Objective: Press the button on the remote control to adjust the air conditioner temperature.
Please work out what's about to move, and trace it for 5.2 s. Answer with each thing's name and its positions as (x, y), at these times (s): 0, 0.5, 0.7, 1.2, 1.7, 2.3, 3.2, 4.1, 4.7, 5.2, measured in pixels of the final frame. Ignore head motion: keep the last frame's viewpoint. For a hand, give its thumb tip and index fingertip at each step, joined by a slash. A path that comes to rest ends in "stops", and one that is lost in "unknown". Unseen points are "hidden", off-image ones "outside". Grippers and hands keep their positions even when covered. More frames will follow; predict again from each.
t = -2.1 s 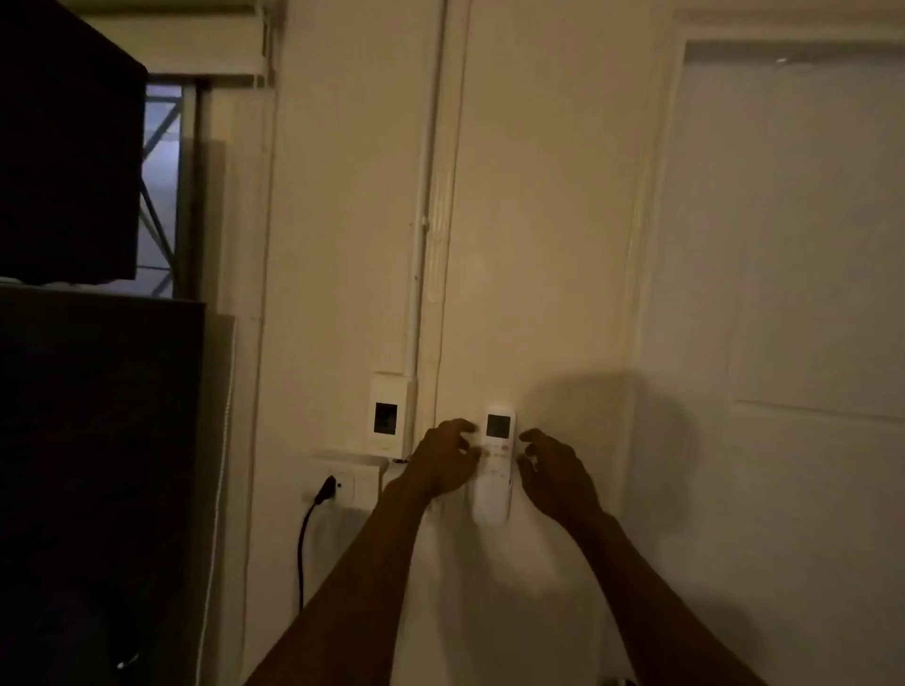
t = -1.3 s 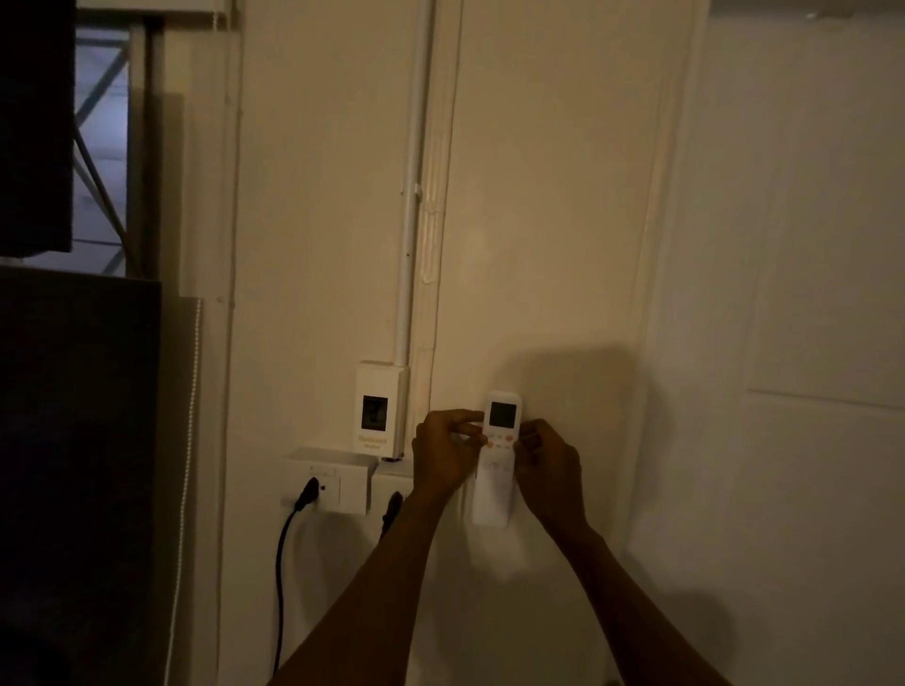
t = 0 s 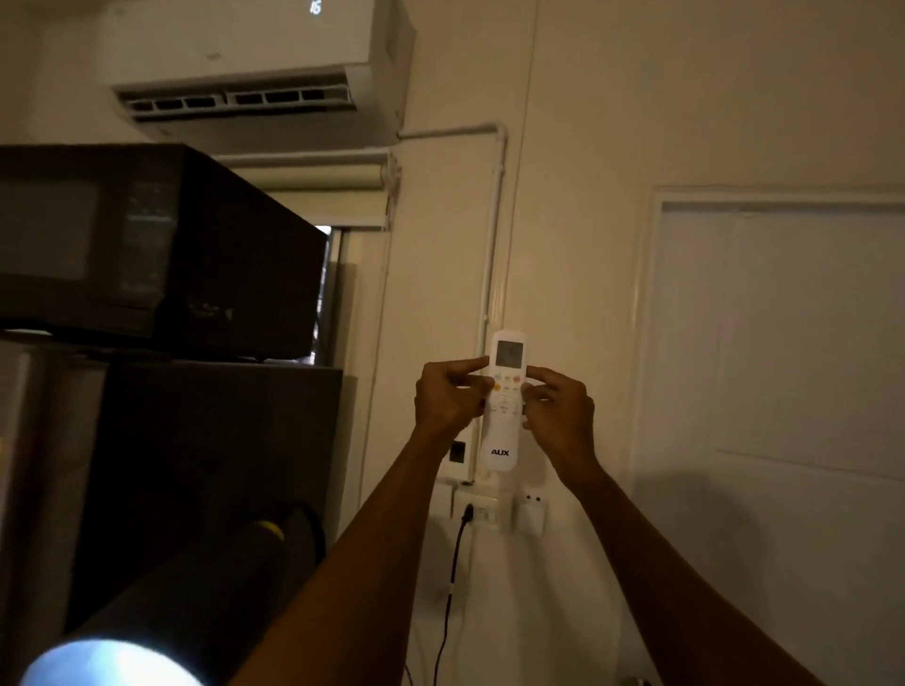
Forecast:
white AUX remote control: (505, 400) (335, 354) (158, 367) outside outside outside outside outside outside outside
left hand: (491, 386)/(484, 363) (315, 331)/(321, 301) (136, 343)/(165, 297) outside outside outside outside unknown
right hand: (520, 388)/(525, 369) (357, 337)/(376, 306) (185, 346)/(228, 306) outside outside outside outside outside outside outside

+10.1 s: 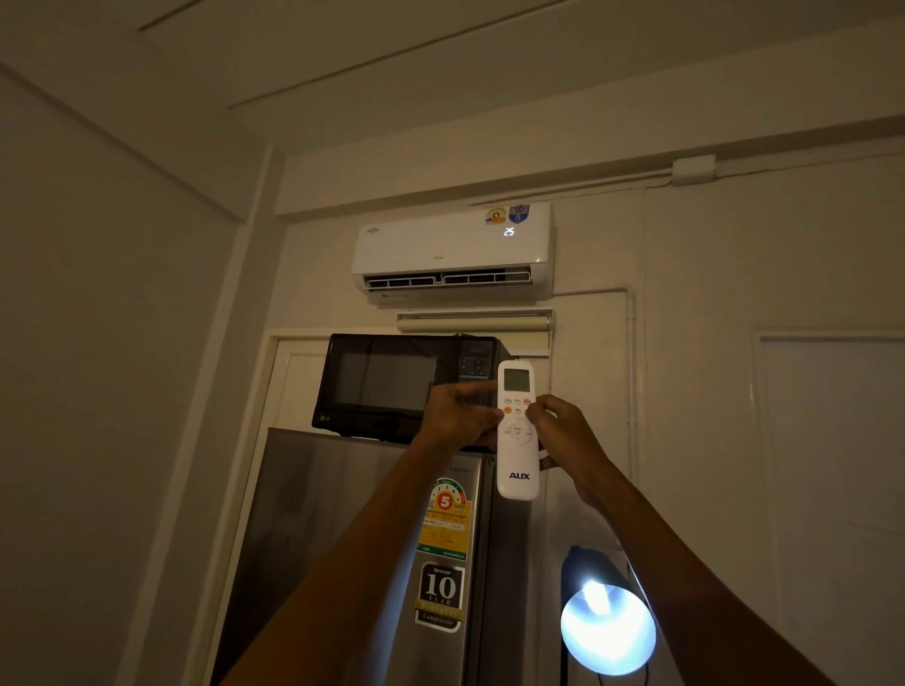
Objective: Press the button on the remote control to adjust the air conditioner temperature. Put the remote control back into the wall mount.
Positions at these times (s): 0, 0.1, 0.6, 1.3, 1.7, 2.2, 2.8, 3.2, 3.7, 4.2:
white AUX remote control: (518, 429) (517, 428) (511, 424) (511, 430) (538, 422) (646, 439) (708, 482) (700, 498) (693, 516) (691, 530)
left hand: (501, 416)/(498, 390) (499, 415)/(498, 389) (495, 409)/(493, 385) (495, 415)/(494, 392) (524, 411)/(519, 388) (639, 429)/(625, 405) (702, 477)/(690, 455) (695, 497)/(685, 477) (685, 510)/(679, 496) (684, 528)/(674, 515)
right hand: (529, 407)/(526, 405) (527, 407)/(525, 405) (520, 402)/(519, 401) (520, 410)/(520, 407) (548, 403)/(547, 400) (657, 426)/(647, 419) (718, 470)/(710, 463) (707, 490)/(699, 482) (699, 511)/(696, 502) (698, 526)/(696, 513)

